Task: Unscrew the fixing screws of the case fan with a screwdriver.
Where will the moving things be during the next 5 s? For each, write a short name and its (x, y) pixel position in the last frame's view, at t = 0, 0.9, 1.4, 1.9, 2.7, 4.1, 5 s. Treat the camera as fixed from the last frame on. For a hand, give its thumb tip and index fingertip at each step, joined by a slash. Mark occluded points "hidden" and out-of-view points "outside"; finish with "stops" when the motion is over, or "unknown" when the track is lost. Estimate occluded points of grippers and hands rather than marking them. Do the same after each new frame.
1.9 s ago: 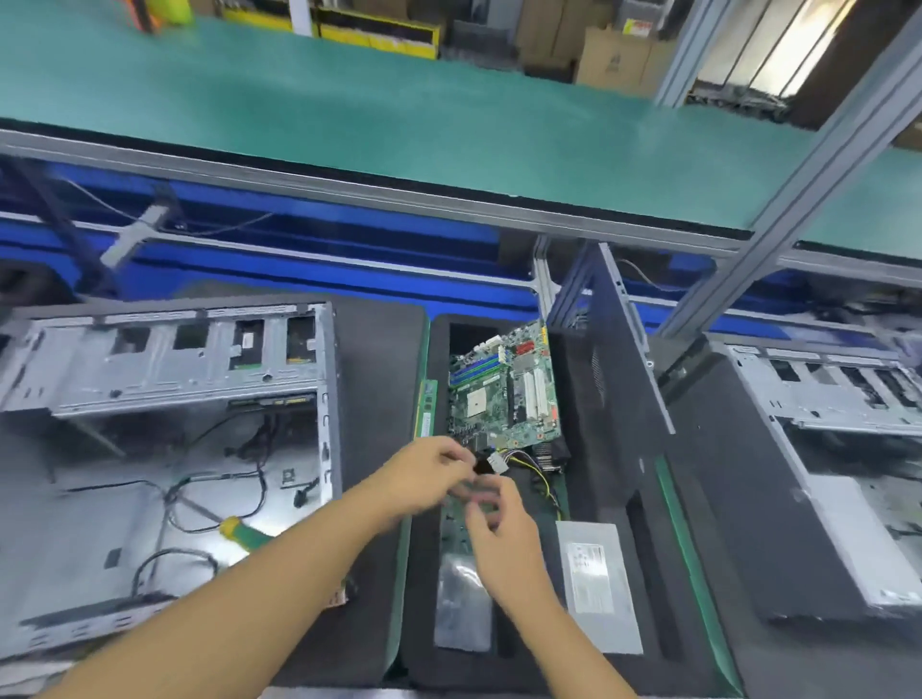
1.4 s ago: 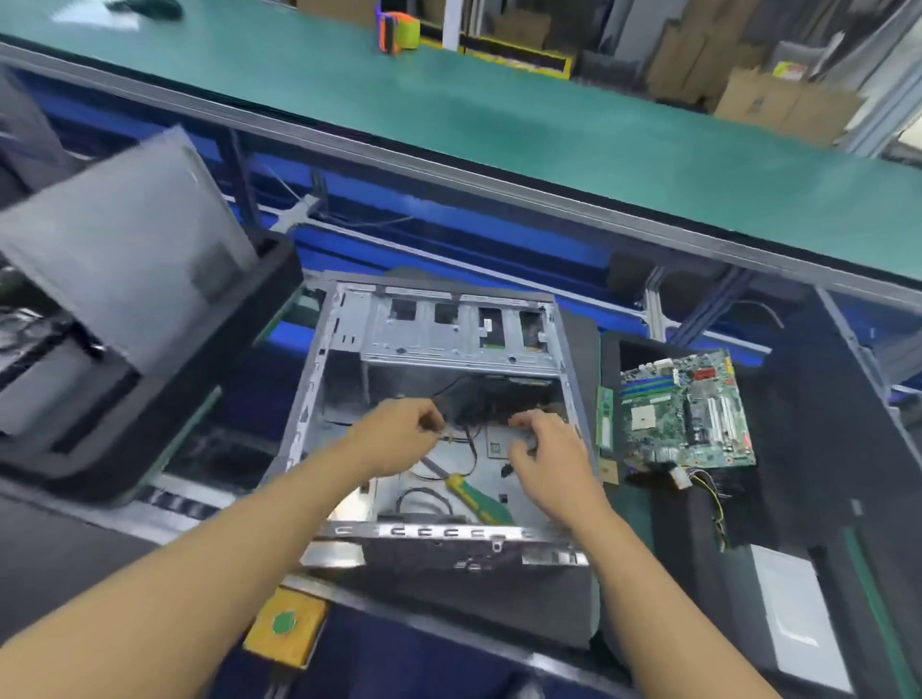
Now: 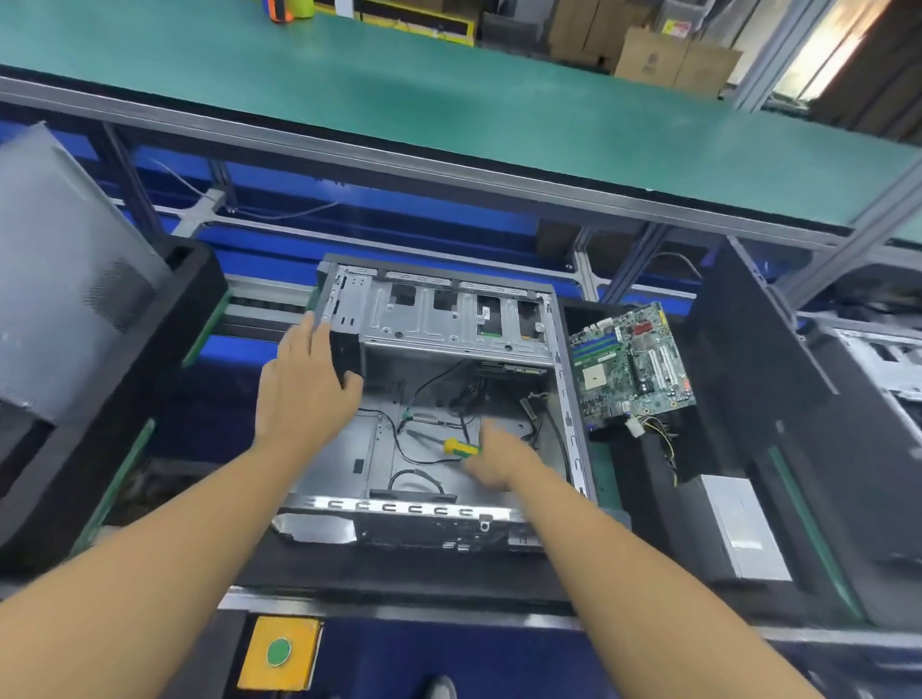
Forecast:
green and yellow screwdriver: (461, 448) (515, 575) (485, 632) (464, 649) (449, 645) (459, 646) (456, 654)
left hand: (348, 374)/(324, 331) (458, 527)/(456, 489) (462, 526)/(456, 487) (460, 520)/(459, 484) (455, 522)/(450, 485) stops
right hand: (461, 460)/(481, 438) (520, 552)/(492, 561) (488, 603)/(476, 579) (469, 617)/(465, 578) (456, 612)/(424, 615) (435, 655)/(451, 661) (455, 652)/(421, 684)

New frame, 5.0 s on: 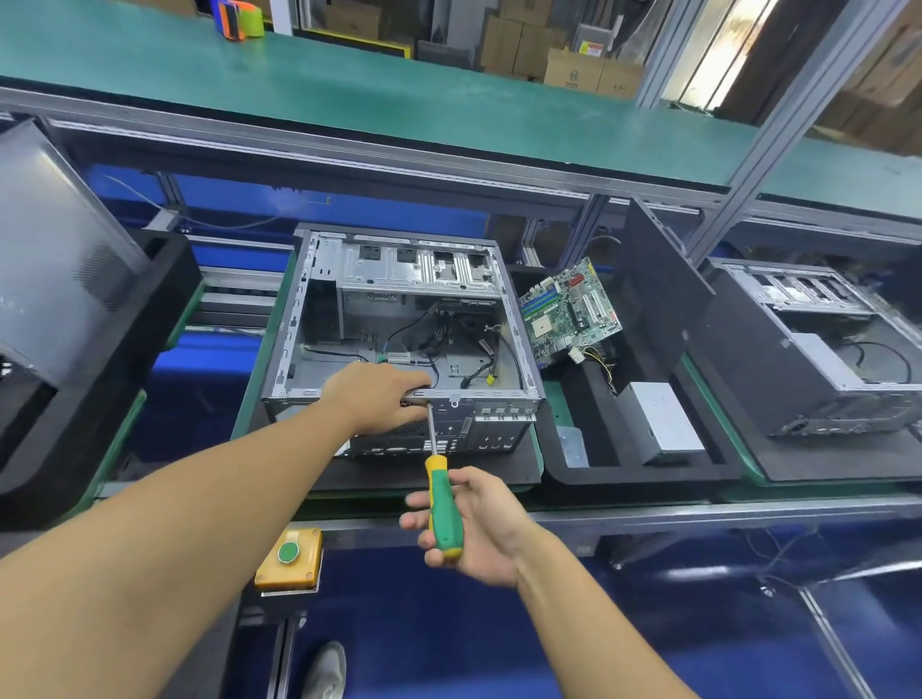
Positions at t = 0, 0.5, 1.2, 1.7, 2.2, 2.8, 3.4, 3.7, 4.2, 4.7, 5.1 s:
green and yellow screwdriver: (439, 487) (441, 492) (443, 491) (444, 493) (444, 492) (437, 496) (443, 495) (443, 496) (445, 497) (438, 500) (495, 487)
left hand: (430, 406)/(423, 385) (430, 406)/(423, 384) (429, 405)/(422, 385) (430, 405)/(420, 386) (428, 405)/(422, 383) (428, 406)/(422, 384) (431, 406)/(422, 385) (420, 408)/(433, 375) (432, 409)/(437, 417) (433, 408)/(443, 412) (434, 416)/(442, 425)
right hand: (438, 478)/(414, 504) (423, 474)/(418, 495) (439, 480)/(419, 499) (439, 486)/(422, 500) (444, 484)/(419, 500) (431, 489)/(422, 497) (421, 487)/(432, 490) (432, 474)/(431, 486) (421, 479)/(434, 478) (425, 485)/(423, 489) (474, 472)/(483, 477)

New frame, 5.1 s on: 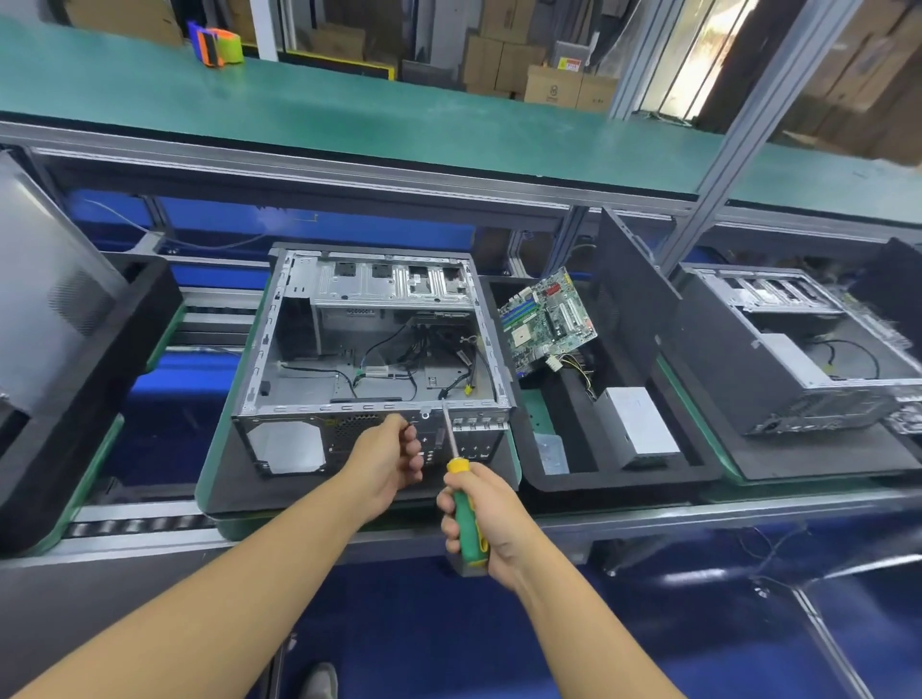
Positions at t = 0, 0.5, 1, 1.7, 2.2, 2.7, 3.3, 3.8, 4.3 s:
green and yellow screwdriver: (462, 496) (583, 478) (610, 449) (612, 426) (627, 429) (620, 433) (623, 420) (615, 413) (529, 401)
left hand: (405, 428)/(411, 436) (536, 461)/(543, 461) (547, 424)/(556, 430) (539, 410)/(544, 413) (541, 413)/(540, 415) (533, 419)/(533, 418) (556, 433)/(548, 440) (548, 401)/(556, 412) (477, 338)/(490, 348)
right hand: (442, 481)/(451, 486) (565, 469)/(570, 472) (597, 442)/(601, 443) (604, 422)/(600, 422) (619, 428)/(618, 428) (612, 432)/(609, 431) (611, 419)/(614, 415) (604, 410)/(607, 409) (524, 388)/(522, 396)

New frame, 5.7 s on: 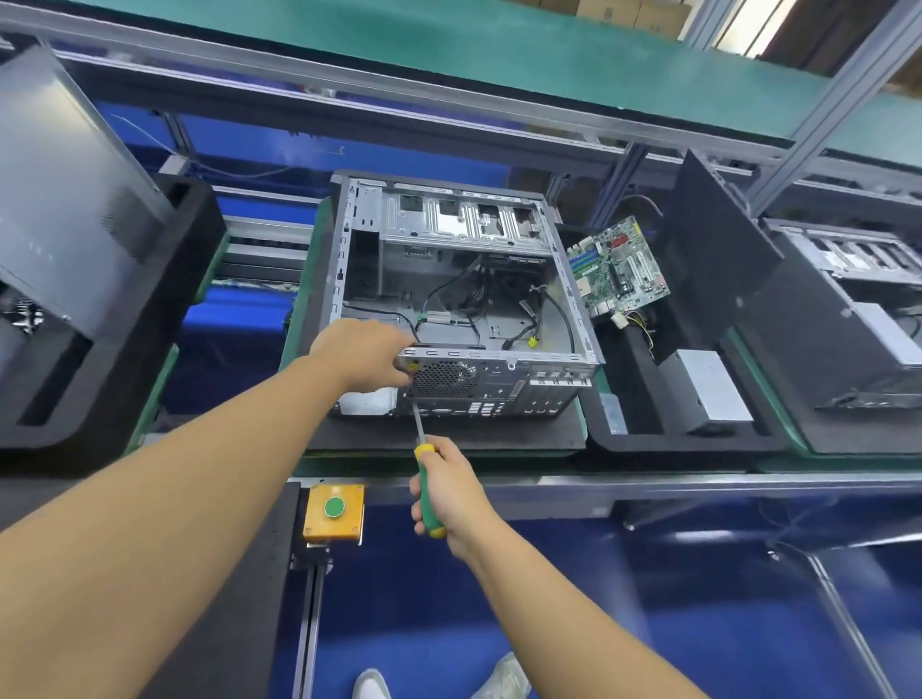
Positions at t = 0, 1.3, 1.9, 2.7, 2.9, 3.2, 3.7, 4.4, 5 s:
green and yellow screwdriver: (426, 474) (422, 476) (411, 468) (423, 478) (418, 475) (414, 474) (409, 472) (407, 479) (422, 478)
right hand: (426, 452)/(410, 442) (422, 453)/(408, 439) (412, 447)/(399, 437) (411, 457)/(408, 468) (403, 444)/(388, 466) (410, 454)/(396, 474) (402, 458)/(379, 478) (395, 469)/(396, 483) (422, 475)/(398, 486)

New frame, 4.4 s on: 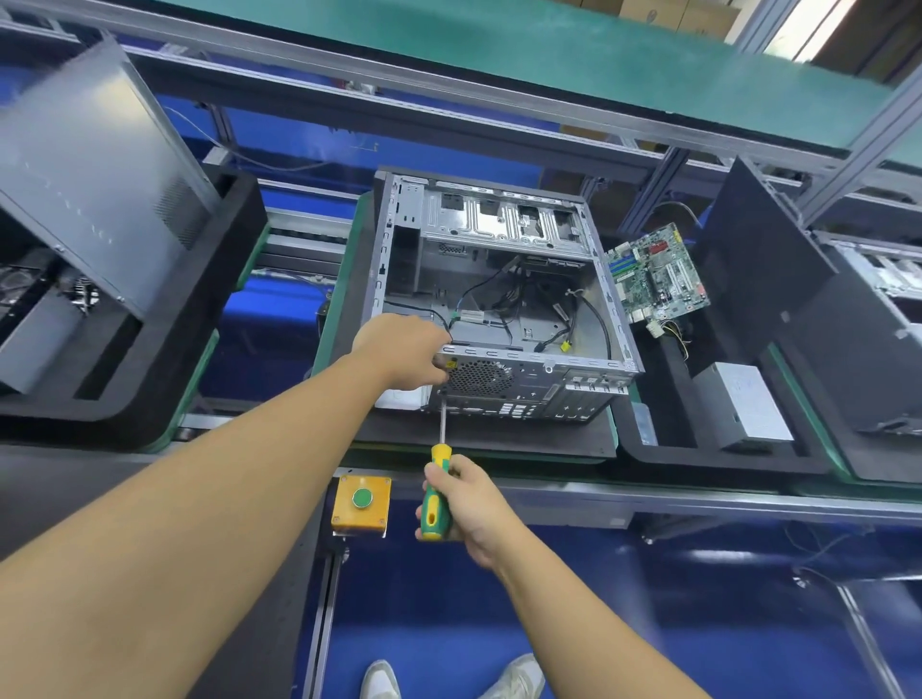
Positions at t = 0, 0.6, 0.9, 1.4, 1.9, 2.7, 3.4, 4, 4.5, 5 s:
green and yellow screwdriver: (438, 476) (453, 476) (451, 478) (455, 473) (440, 481) (446, 478) (444, 479) (459, 480) (440, 479) (450, 480)
left hand: (442, 364)/(423, 359) (443, 365)/(424, 360) (439, 365)/(421, 359) (440, 366)/(422, 359) (442, 366)/(424, 359) (445, 375)/(446, 354) stops
right hand: (427, 465)/(427, 479) (453, 473)/(429, 482) (441, 473)/(445, 483) (461, 469)/(437, 486) (446, 459)/(413, 491) (449, 464)/(417, 485) (443, 465)/(424, 477) (450, 465)/(450, 481) (430, 467)/(425, 475) (440, 463)/(432, 474)

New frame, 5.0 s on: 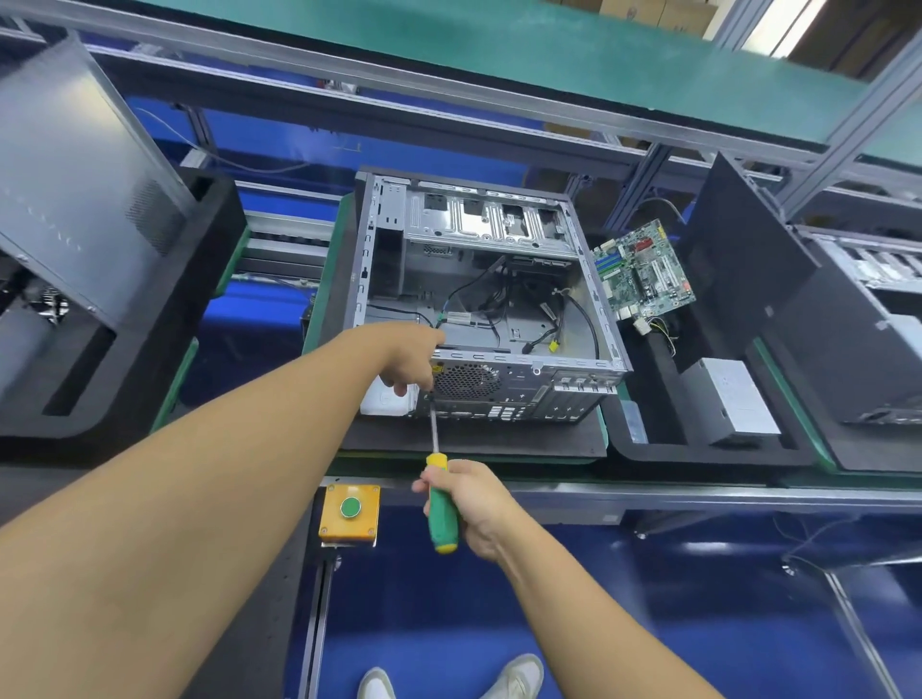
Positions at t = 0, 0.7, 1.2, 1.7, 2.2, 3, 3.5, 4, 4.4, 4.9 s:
green and yellow screwdriver: (439, 487) (440, 489) (441, 491) (444, 492) (497, 496) (636, 392) (628, 394) (638, 379) (668, 348) (672, 348)
left hand: (425, 382)/(436, 355) (427, 382)/(438, 356) (432, 374)/(434, 362) (436, 401)/(432, 410) (422, 410)/(435, 410) (641, 420)/(652, 430) (627, 407)/(633, 415) (624, 409)/(627, 402) (708, 351)/(726, 348) (496, 352)/(492, 312)
right hand: (429, 469)/(421, 481) (422, 470)/(427, 476) (430, 476)/(430, 481) (438, 464)/(420, 474) (472, 477)/(473, 490) (632, 399)/(636, 396) (614, 386)/(617, 391) (645, 389)/(642, 385) (654, 346)/(660, 352) (665, 335)/(661, 332)

